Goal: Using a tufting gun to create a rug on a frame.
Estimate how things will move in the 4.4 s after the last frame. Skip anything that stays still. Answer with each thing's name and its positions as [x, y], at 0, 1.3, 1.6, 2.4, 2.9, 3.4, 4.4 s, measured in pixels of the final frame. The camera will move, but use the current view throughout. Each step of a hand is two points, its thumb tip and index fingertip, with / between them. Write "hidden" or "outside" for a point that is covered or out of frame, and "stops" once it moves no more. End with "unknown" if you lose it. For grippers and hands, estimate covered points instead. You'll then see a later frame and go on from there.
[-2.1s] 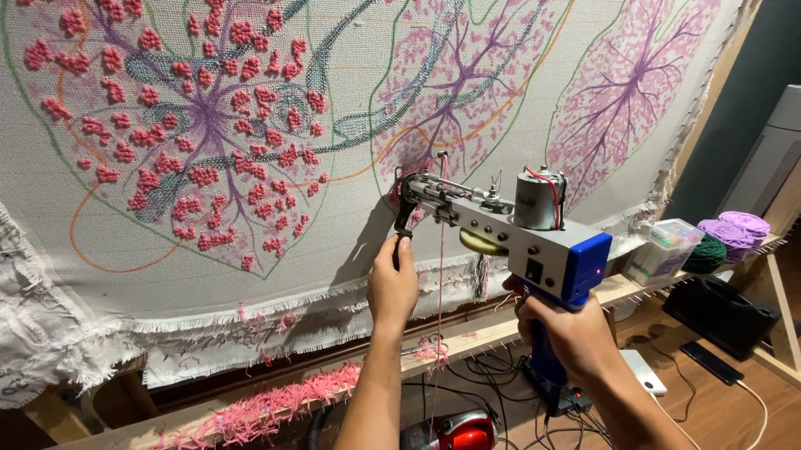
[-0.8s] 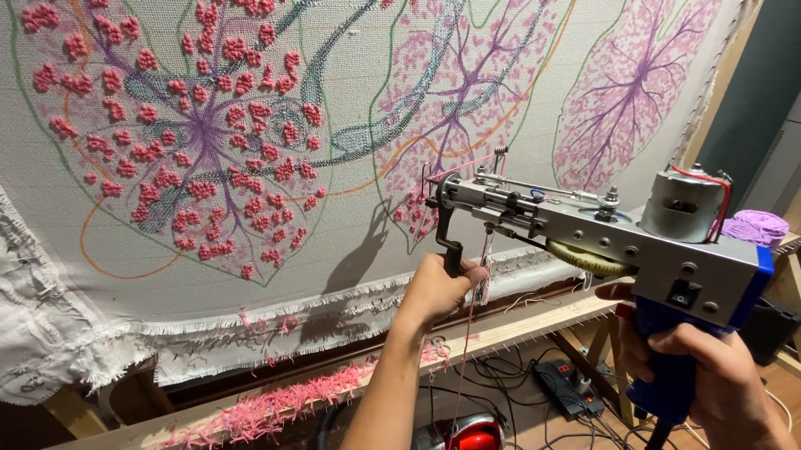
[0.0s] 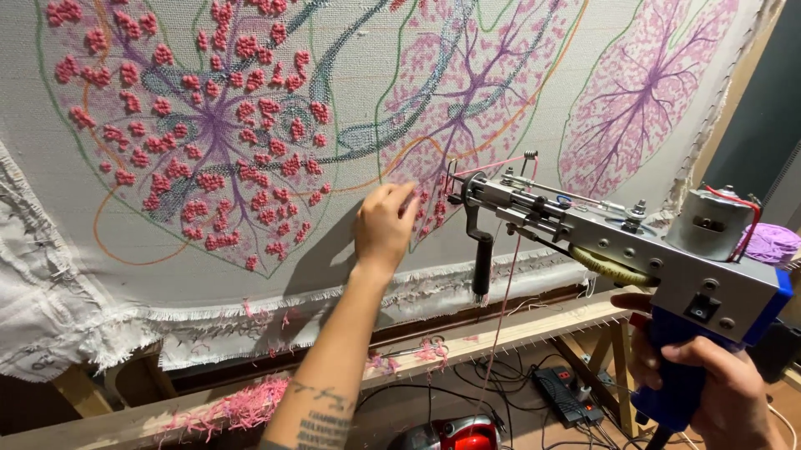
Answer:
silver and blue tufting gun: [651, 260] [586, 262] [564, 252] [528, 226] [605, 253] [671, 259] [638, 272]
left hand: [420, 198]/[412, 185] [462, 270]/[452, 271] [454, 270]/[448, 267] [426, 250]/[418, 238] [480, 268]/[486, 258] [442, 216]/[432, 224] [411, 228]/[405, 241]
right hand: [675, 350]/[633, 314] [610, 341]/[577, 315] [580, 324]/[555, 301] [539, 281]/[529, 277] [640, 333]/[619, 314] [691, 345]/[646, 313] [669, 359]/[616, 328]

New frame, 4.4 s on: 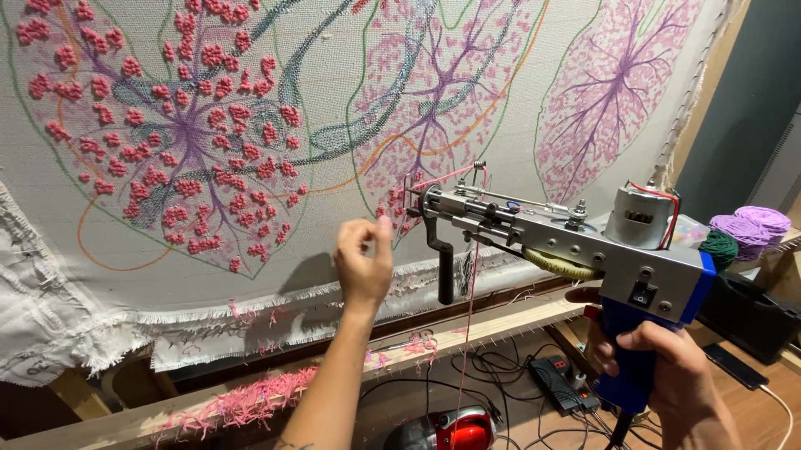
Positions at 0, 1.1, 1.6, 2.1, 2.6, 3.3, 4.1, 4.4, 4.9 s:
silver and blue tufting gun: [601, 255] [594, 272] [595, 274] [597, 275] [592, 274] [640, 271] [603, 257] [594, 252] [574, 239]
left hand: [386, 224]/[382, 237] [458, 288]/[461, 292] [461, 293]/[460, 298] [463, 299]/[457, 301] [467, 282]/[466, 293] [498, 256]/[496, 283] [466, 245]/[467, 279] [461, 244]/[462, 279] [451, 237]/[453, 271]
right hand: [630, 336]/[584, 310] [631, 345]/[580, 324] [631, 345]/[583, 331] [632, 346]/[582, 329] [610, 338]/[588, 331] [646, 329]/[642, 336] [621, 324]/[615, 310] [609, 319]/[609, 313] [573, 302]/[568, 290]

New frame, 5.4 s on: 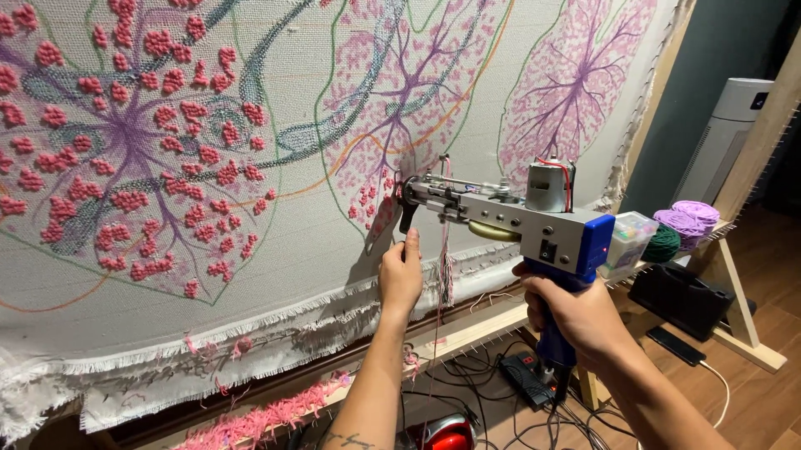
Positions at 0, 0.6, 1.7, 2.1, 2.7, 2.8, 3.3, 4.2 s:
silver and blue tufting gun: [523, 228] [540, 229] [611, 253] [587, 249] [527, 222] [522, 218] [523, 210] [619, 242]
left hand: [412, 231]/[418, 262] [423, 228]/[425, 253] [483, 293]/[484, 297] [478, 282]/[474, 286] [442, 249]/[435, 250] [439, 247]/[431, 246] [434, 240]/[430, 231] [487, 274]/[488, 278]
right hand: [528, 279]/[525, 279] [548, 284]/[537, 274] [624, 317]/[618, 318] [598, 311]/[594, 311] [534, 276]/[537, 276] [528, 271]/[533, 274] [528, 263]/[522, 260] [633, 309]/[626, 305]

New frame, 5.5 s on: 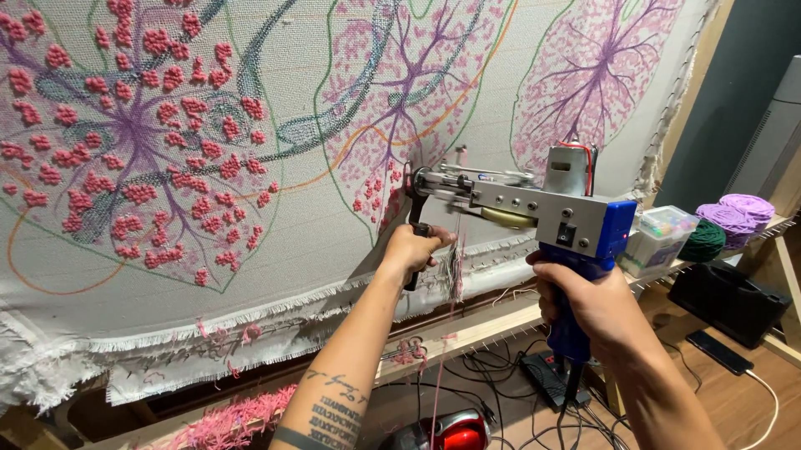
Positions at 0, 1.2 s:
silver and blue tufting gun: [538, 210] [670, 247]
left hand: [455, 241]/[445, 242] [497, 252]/[508, 250]
right hand: [539, 266]/[537, 263] [673, 318]/[646, 304]

